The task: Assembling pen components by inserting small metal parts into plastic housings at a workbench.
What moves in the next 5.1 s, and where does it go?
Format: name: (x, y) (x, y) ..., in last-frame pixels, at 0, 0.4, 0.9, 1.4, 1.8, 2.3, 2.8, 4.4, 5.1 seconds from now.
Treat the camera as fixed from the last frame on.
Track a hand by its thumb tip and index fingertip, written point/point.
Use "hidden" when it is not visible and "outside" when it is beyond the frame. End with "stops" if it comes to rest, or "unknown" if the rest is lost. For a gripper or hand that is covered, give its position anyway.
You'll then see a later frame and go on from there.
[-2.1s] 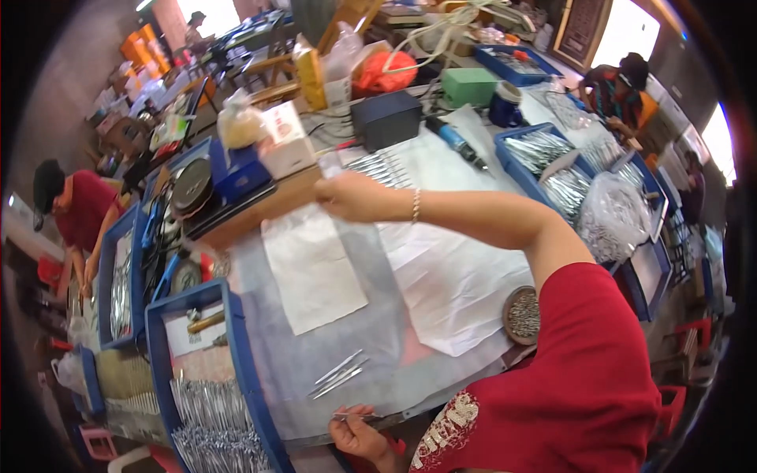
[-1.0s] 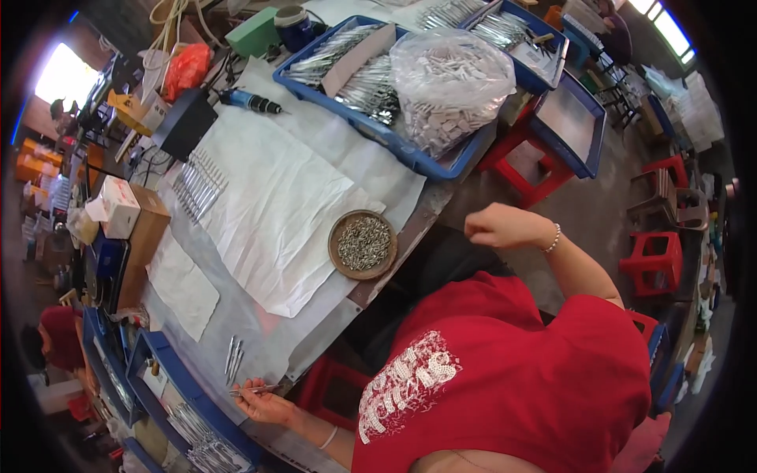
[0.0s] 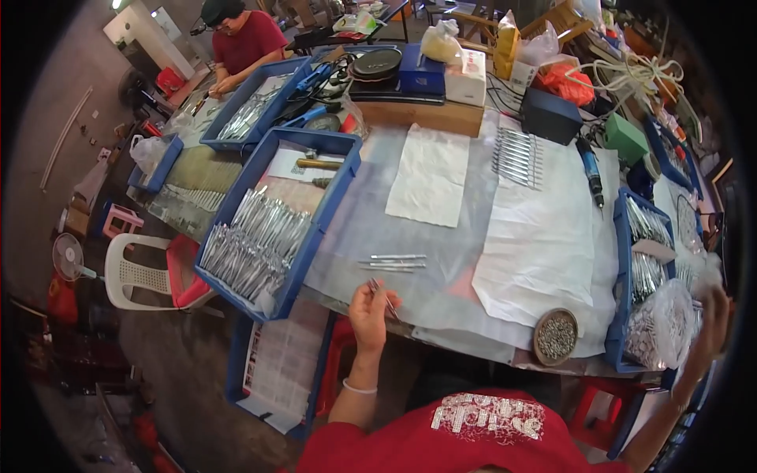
round dark dish: (322, 123) (322, 123) (322, 123) (322, 123) (319, 130) (321, 127) (314, 109) (367, 64) (367, 64)
crumpled white tissue: (706, 281) (334, 104) (321, 111) (334, 118) (335, 120) (338, 116) (341, 98) (299, 98) hidden
left hand: (382, 291)/(382, 283) (383, 303)/(385, 295) (391, 311)/(391, 305) (394, 313)/(391, 305) (393, 314)/(391, 304) (392, 313)/(390, 303) (390, 312)/(389, 301) (380, 309)/(385, 306) (383, 313)/(388, 312)
right hand: (697, 289)/(707, 266) (355, 98)/(346, 90) (325, 108)/(325, 106) (331, 119)/(330, 112) (331, 120)/(332, 115) (330, 116)/(333, 113) (337, 94)/(338, 93) (299, 91)/(302, 81) (312, 149)/(310, 144)

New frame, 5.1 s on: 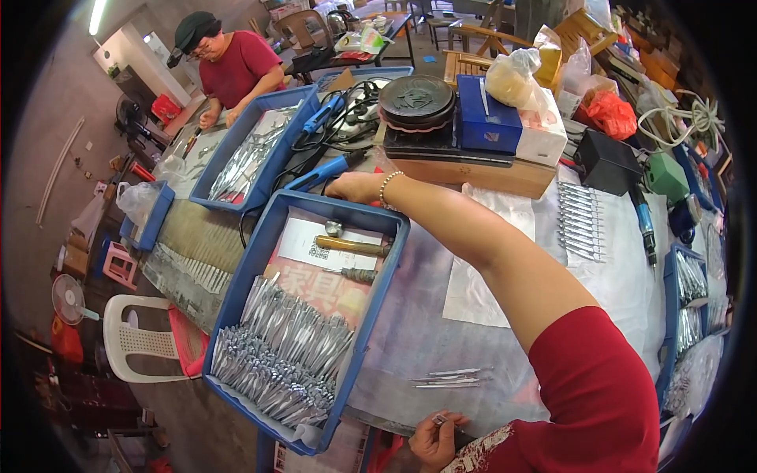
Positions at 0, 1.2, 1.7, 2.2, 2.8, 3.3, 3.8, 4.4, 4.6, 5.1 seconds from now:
silver metal compass legs: (441, 420) (436, 415) (438, 413) (499, 466) (592, 468) (610, 456) outside (504, 464) (535, 418) (435, 455)
crumpled white tissue: hidden (359, 160) (600, 250) hidden hidden hidden hidden hidden hidden hidden
left hand: (445, 420)/(450, 415) (443, 416)/(439, 408) (433, 407)/(430, 397) (501, 463)/(500, 449) (598, 462)/(601, 452) (618, 449)/(618, 442) (522, 472)/(519, 463) (506, 458)/(501, 451) (539, 425)/(532, 419) (410, 455)/(416, 442)
right hand: (340, 209)/(336, 201) (353, 160)/(356, 153) (599, 235)/(579, 220) unknown

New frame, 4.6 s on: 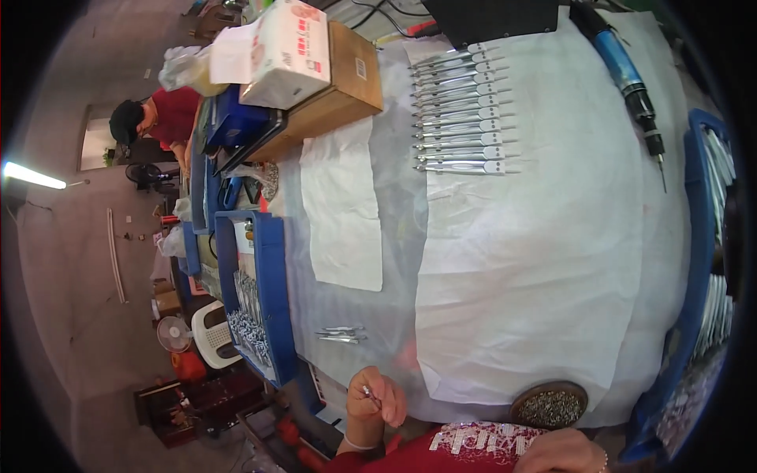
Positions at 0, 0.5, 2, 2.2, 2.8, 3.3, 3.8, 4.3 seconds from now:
silver metal compass legs: (374, 397) (300, 399) (261, 370) (263, 369) (340, 445) outside outside (504, 461)
left hand: (369, 406)/(374, 396) (276, 395)/(278, 387) (251, 370)/(248, 367) (254, 371)/(251, 367) (334, 444)/(334, 435) outside outside outside/(502, 465)
right hand: outside outside (262, 265)/(273, 251) (263, 271)/(274, 263) outside (574, 424)/(595, 406) (549, 444)/(553, 433) (522, 454)/(519, 451)

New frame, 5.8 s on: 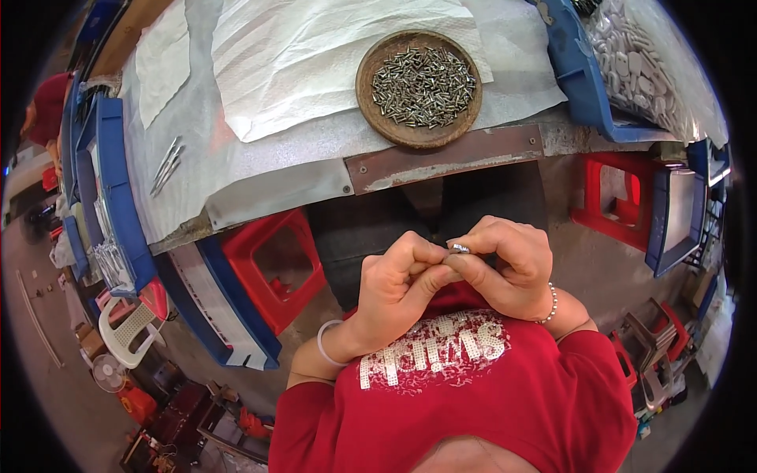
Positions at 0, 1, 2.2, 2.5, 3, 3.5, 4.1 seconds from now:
silver metal compass legs: (455, 251) (458, 262) (470, 259) (470, 254) (469, 254) (478, 265) (468, 272)
left hand: (451, 267)/(440, 262) (464, 235)/(462, 233) (474, 228)/(489, 252) (465, 227)/(479, 255) (467, 222)/(482, 250) (480, 234)/(493, 258) (476, 239)/(490, 264)
right hand: (455, 257)/(461, 245) (466, 198)/(472, 213) (522, 236)/(535, 164) (653, 284)/(587, 194) (662, 261)/(599, 166) unknown

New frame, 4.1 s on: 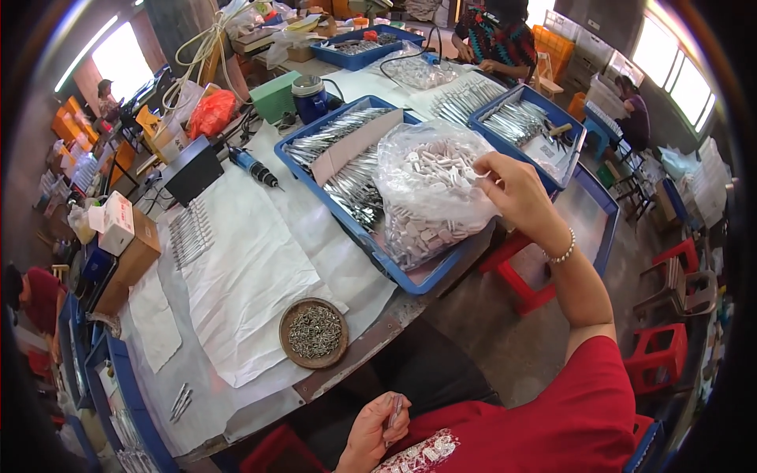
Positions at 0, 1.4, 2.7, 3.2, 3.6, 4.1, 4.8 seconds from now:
silver metal compass legs: (393, 416) (388, 393) (367, 409) (380, 418) (372, 427) (373, 427) (366, 416)
white plastic cap with stem: hidden (501, 189) (369, 397) (372, 402) (365, 412) (358, 404) (352, 393)
left hand: (386, 396)/(406, 405) (377, 395)/(395, 398) (373, 408)/(358, 399) (369, 408)/(391, 409) (361, 410)/(384, 414) (352, 401)/(376, 406) (344, 391)/(368, 394)
right hand: (486, 182)/(482, 171) (487, 205)/(486, 190) (375, 402)/(370, 388) (380, 350)/(361, 357) (334, 362)/(337, 378) (313, 351)/(317, 367) (303, 344)/(306, 359)

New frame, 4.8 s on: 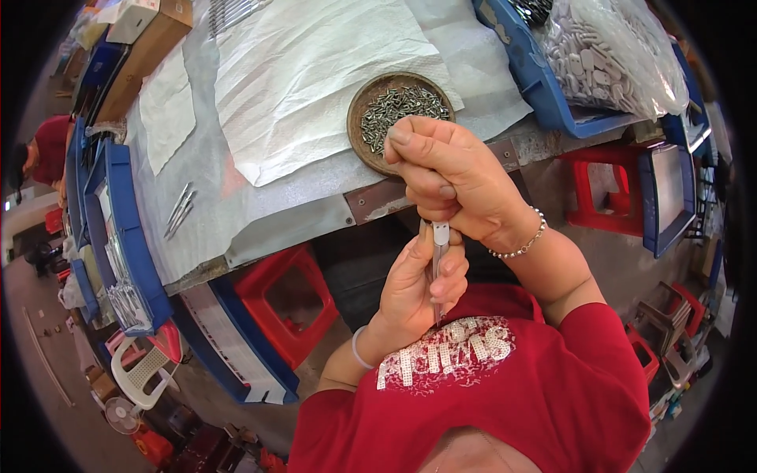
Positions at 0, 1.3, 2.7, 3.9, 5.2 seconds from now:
silver metal compass legs: (438, 272) (407, 270) (414, 254) (405, 268) (403, 256)
white plastic cap with stem: (441, 233) (408, 224) (418, 219) (407, 225) (401, 207)
left hand: (419, 225)/(453, 240) (384, 223)/(421, 235) (401, 229)/(422, 234) (387, 229)/(423, 232) (384, 207)/(413, 211)
right hand: (399, 131)/(396, 158) (423, 130)/(426, 122) (433, 232)/(438, 219) (430, 114)/(429, 105) (422, 131)/(424, 124)

